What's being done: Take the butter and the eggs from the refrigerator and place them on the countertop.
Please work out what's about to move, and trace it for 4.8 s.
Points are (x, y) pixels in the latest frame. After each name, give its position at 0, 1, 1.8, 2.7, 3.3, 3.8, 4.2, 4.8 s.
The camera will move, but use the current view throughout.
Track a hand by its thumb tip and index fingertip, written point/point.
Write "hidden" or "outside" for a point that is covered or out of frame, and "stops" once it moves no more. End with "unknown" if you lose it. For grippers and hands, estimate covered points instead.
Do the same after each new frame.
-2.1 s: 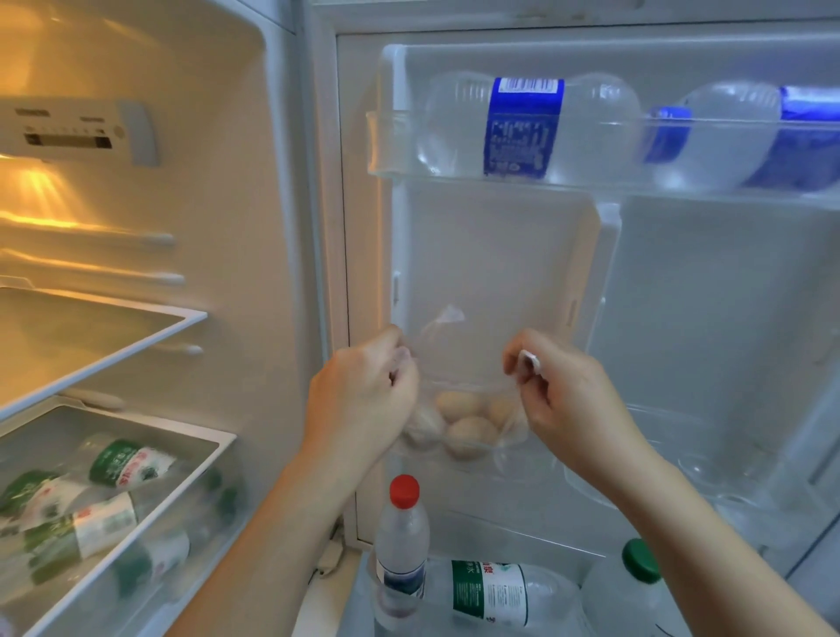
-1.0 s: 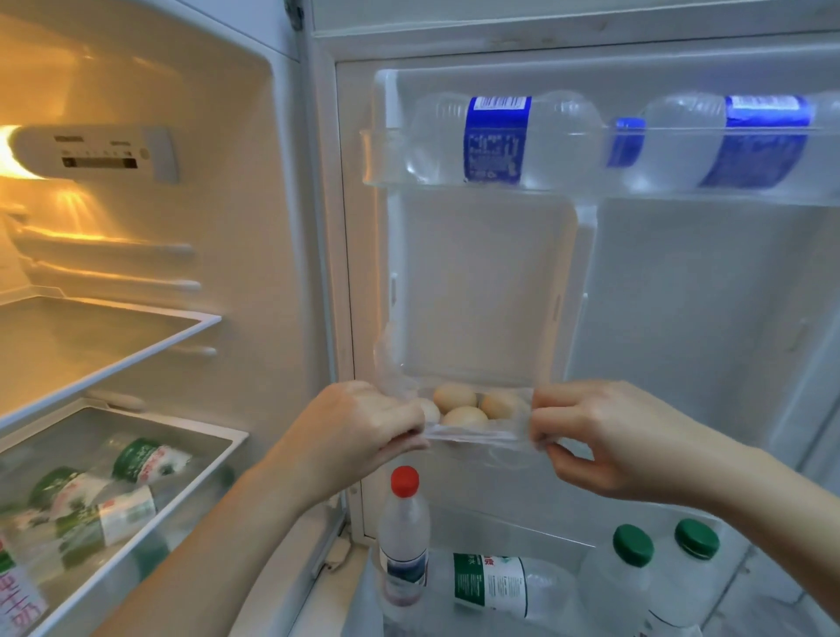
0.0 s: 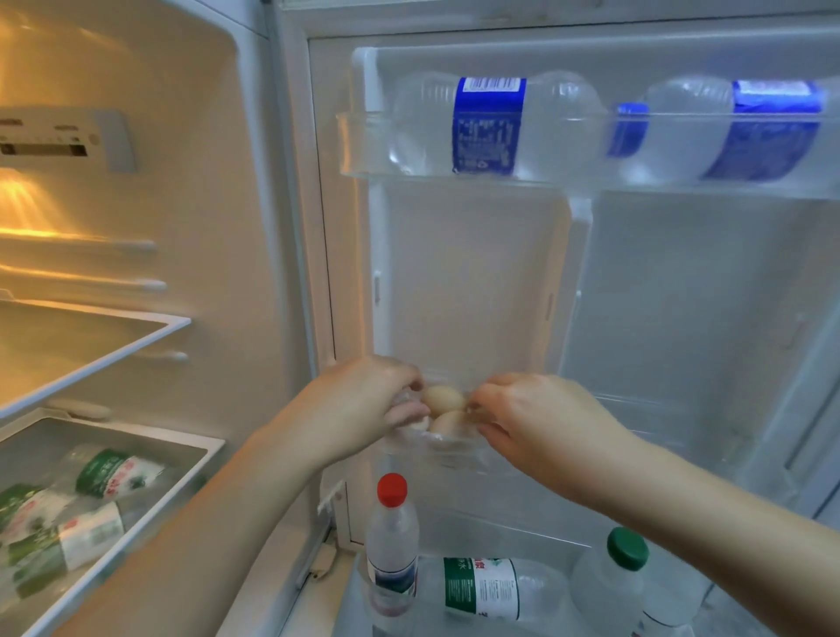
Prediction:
clear plastic bag: (449, 433) (418, 430) (418, 430) (418, 430) (418, 430) hidden hidden hidden
pale cream egg: (412, 411) (411, 414) (400, 368) (225, 466) outside hidden hidden hidden
brown egg: (451, 424) (450, 424) (471, 385) (326, 434) (219, 597) hidden hidden hidden
left hand: (431, 401)/(422, 385) (417, 426)/(418, 409) (410, 371)/(419, 358) (209, 426)/(233, 427) outside unknown
right hand: (474, 404)/(478, 409) (441, 425)/(428, 432) (476, 408)/(446, 378) (334, 385)/(303, 413) (182, 553)/(168, 606) unknown

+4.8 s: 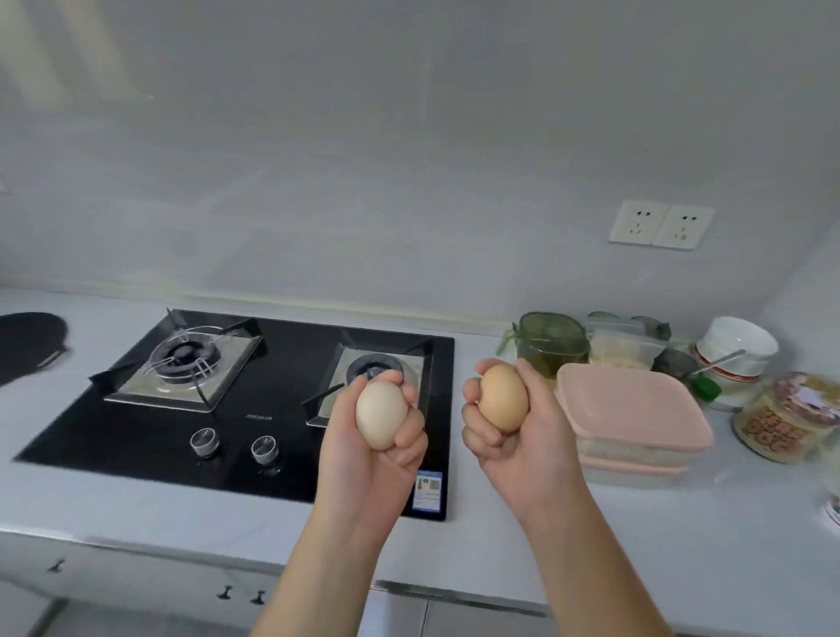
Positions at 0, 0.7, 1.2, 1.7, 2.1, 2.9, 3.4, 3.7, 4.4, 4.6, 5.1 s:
pale cream egg: (381, 414) (121, 387) outside outside outside outside outside outside outside outside hidden
brown egg: (503, 397) (222, 348) outside outside outside outside outside outside outside outside hidden
left hand: (378, 377)/(400, 382) (107, 376)/(139, 352) outside outside outside outside outside outside outside outside outside
right hand: (508, 356)/(482, 372) (227, 338)/(203, 332) outside outside outside outside outside outside outside outside outside

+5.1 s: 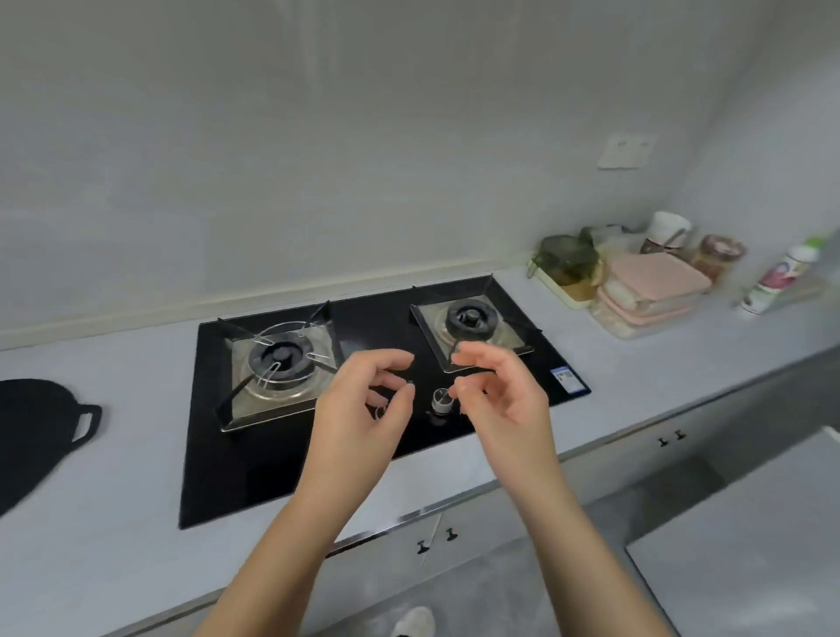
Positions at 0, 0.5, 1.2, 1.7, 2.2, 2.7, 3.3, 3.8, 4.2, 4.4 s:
left hand: (406, 390)/(417, 361) (621, 304)/(639, 283) outside outside outside outside outside unknown
right hand: (456, 385)/(454, 349) (651, 303)/(653, 280) outside outside outside outside outside unknown

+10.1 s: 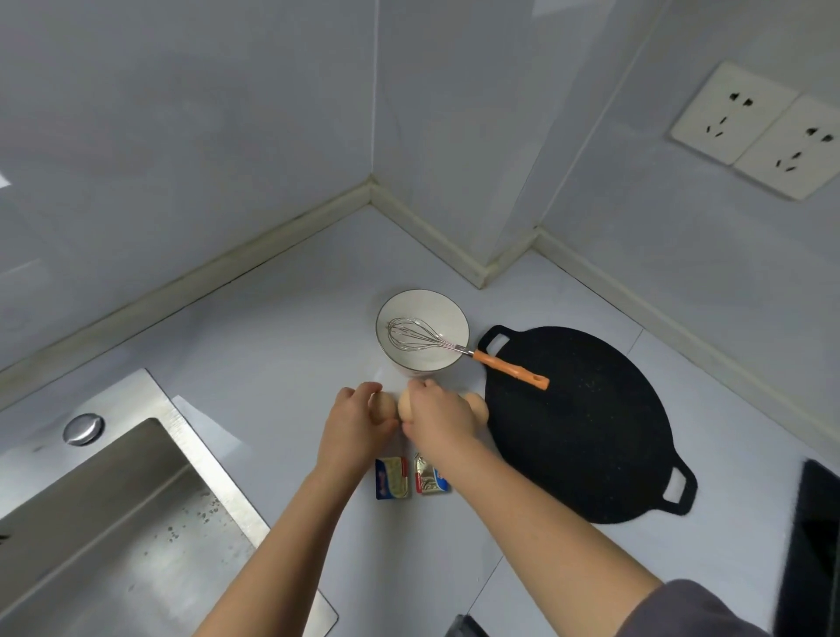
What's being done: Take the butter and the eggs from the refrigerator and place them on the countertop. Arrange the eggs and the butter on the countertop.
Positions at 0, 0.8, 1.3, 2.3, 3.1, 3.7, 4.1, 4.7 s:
left hand: (393, 417)/(379, 384) (473, 469)/(483, 436) outside unknown
right hand: (409, 413)/(415, 384) (514, 477)/(525, 435) outside unknown

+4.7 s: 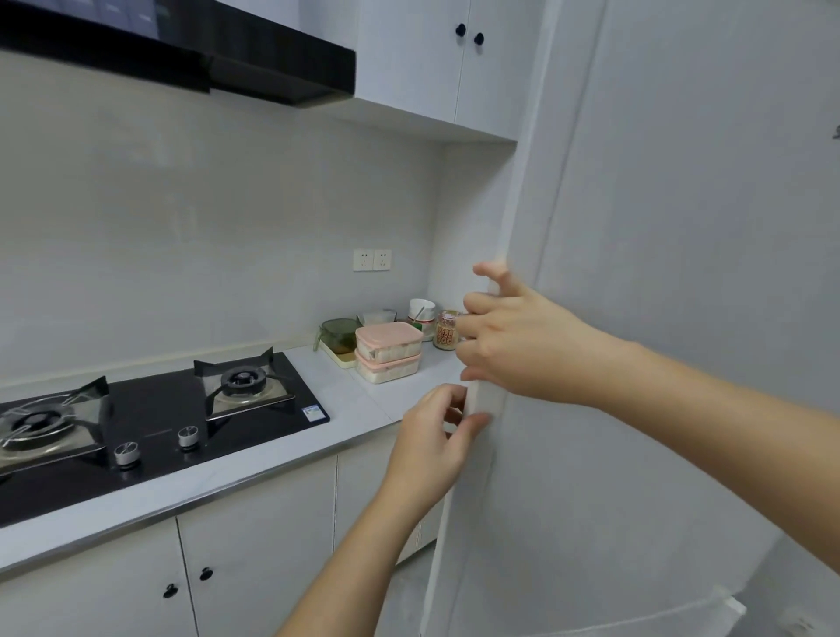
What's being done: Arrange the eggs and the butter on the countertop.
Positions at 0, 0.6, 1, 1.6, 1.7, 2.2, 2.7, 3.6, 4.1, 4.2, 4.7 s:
white refrigerator door: (663, 322) (574, 263) (579, 257) (597, 254) (600, 254) (606, 256) (608, 257) (478, 329) hidden hidden hidden
left hand: (486, 409)/(475, 409) (458, 325)/(451, 328) (471, 304)/(469, 306) (500, 293)/(505, 294) (504, 292)/(508, 292) (516, 289)/(523, 288) (519, 289)/(524, 290) (311, 309)/(316, 297) outside outside outside
right hand: (467, 354)/(494, 347) (457, 293)/(470, 290) (473, 273)/(481, 276) (502, 262)/(509, 265) (504, 262)/(512, 265) (518, 261)/(525, 264) (519, 260)/(527, 264) (336, 287)/(328, 283) (16, 393)/outside outside outside

